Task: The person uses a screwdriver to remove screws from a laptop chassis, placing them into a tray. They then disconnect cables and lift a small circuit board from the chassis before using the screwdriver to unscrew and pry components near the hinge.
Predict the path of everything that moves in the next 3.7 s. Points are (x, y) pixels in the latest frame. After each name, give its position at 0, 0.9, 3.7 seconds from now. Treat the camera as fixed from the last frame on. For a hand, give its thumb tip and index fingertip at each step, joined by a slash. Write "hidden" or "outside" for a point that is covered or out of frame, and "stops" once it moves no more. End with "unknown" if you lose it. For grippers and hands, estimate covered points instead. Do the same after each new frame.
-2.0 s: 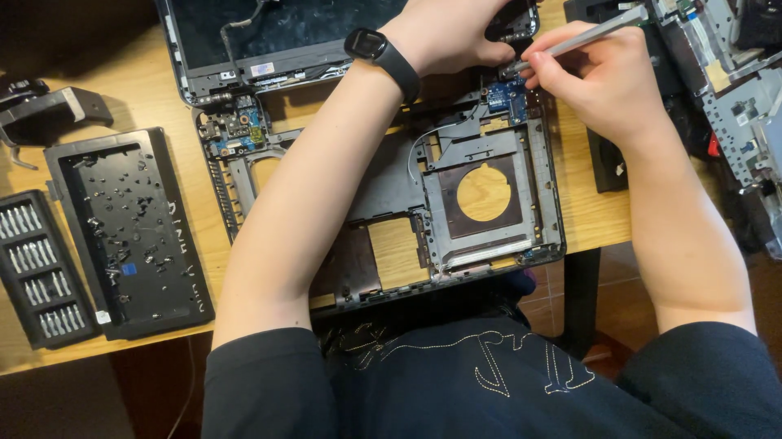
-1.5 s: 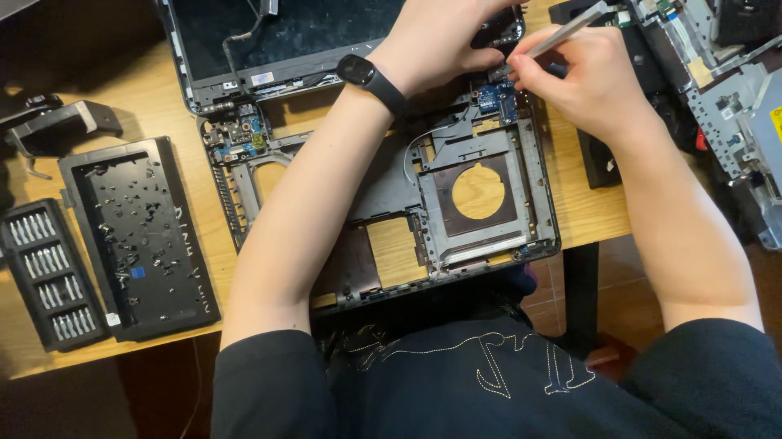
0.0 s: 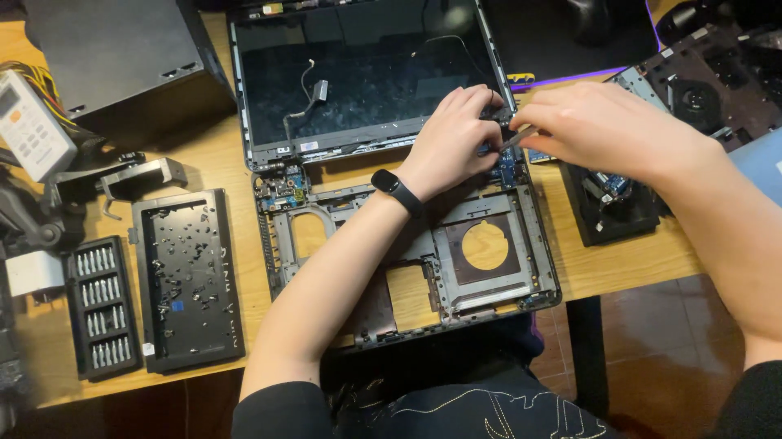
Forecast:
left hand: (492, 157)/(491, 151) (482, 135)/(496, 102) unknown

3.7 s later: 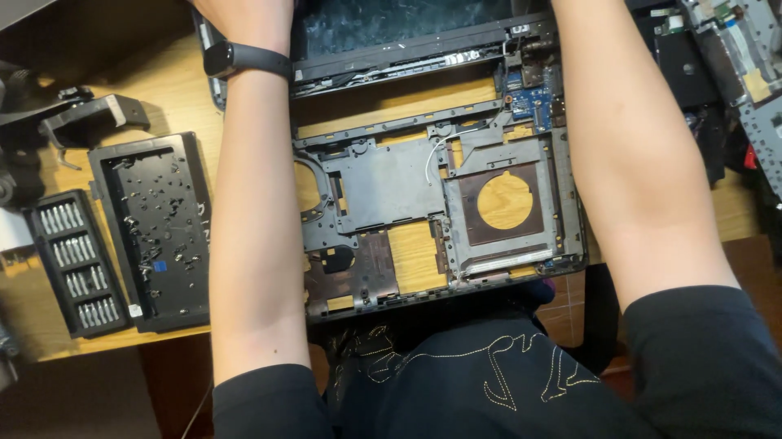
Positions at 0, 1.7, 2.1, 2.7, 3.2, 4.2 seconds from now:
silver precision screwdriver: hidden hidden hidden (578, 158) (562, 223) (589, 260)
opened laptop with black screen: hidden (327, 61) (363, 112) stops

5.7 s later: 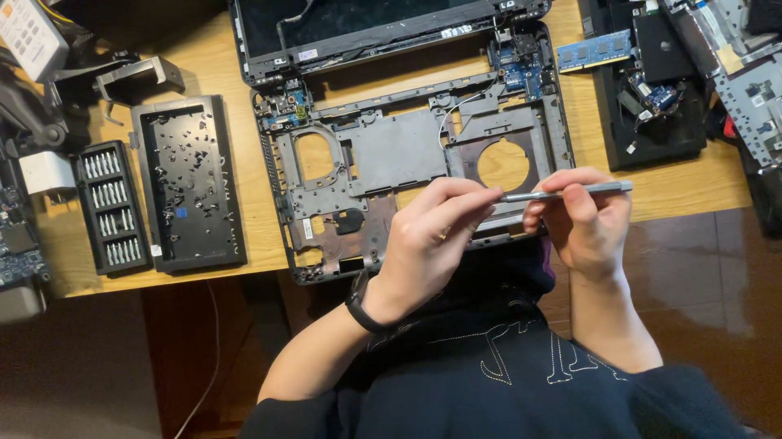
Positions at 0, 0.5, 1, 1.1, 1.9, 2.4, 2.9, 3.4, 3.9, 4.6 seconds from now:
silver precision screwdriver: (568, 191) (565, 196) (562, 191) (564, 193) (570, 203) (570, 205) (573, 208) (573, 215) (572, 210) (643, 99)
left hand: (484, 215)/(494, 191) (487, 205)/(485, 192) (495, 210)/(490, 197) (494, 208)/(491, 193) (484, 203)/(489, 186) (484, 204)/(491, 186) (484, 203)/(491, 188) (480, 198)/(489, 187) (479, 195)/(488, 176) (469, 103)/(483, 77)
right hand: (571, 188)/(551, 187) (571, 193)/(552, 187) (576, 191)/(548, 190) (578, 190)/(551, 189) (574, 198)/(558, 194) (573, 202)/(557, 196) (568, 207)/(556, 196) (558, 221)/(557, 200) (560, 207)/(556, 194) (621, 86)/(610, 93)

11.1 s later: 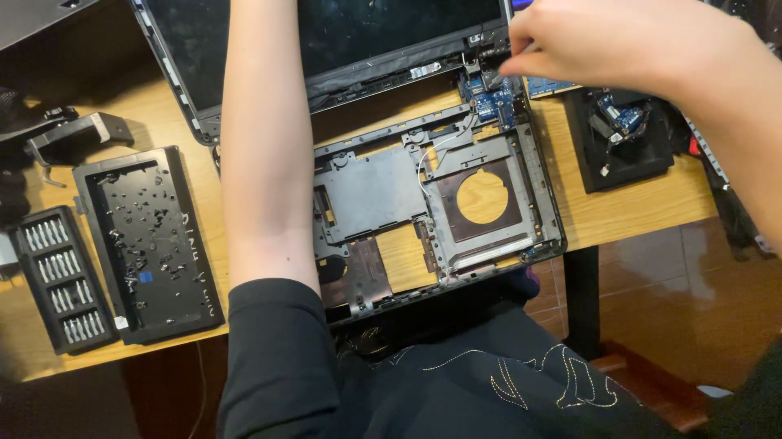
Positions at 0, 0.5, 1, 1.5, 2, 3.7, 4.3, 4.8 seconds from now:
silver precision screwdriver: (516, 65) (546, 51) (526, 56) (513, 53) (512, 55) (521, 50) (514, 55) outside
right hand: (510, 66)/(529, 56) (532, 66)/(541, 41) (519, 64)/(536, 47) (510, 56)/(548, 42) (513, 56)/(533, 47) (523, 61)/(532, 46) (521, 61)/(523, 49) (591, 17)/outside

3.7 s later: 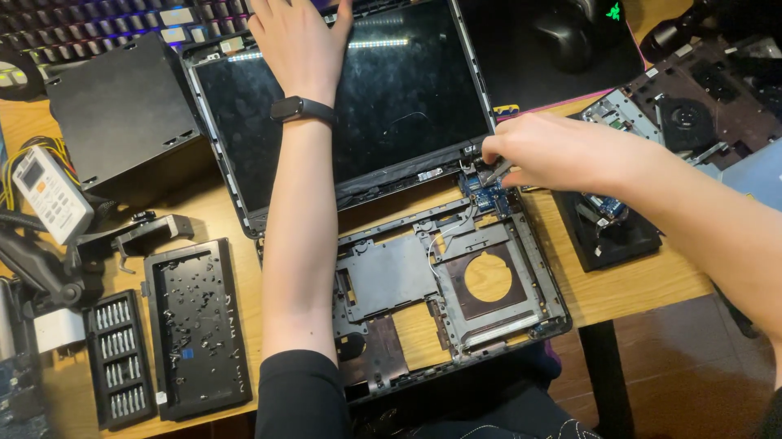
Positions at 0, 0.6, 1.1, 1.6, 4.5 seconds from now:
silver precision screwdriver: (499, 172) (494, 175) (558, 104) (504, 264) hidden
opened laptop with black screen: (346, 107) hidden hidden (344, 114) (303, 180)
right hand: (500, 180)/(507, 168) (499, 179)/(501, 170) (542, 152)/(526, 126) (507, 275)/(502, 259) unknown

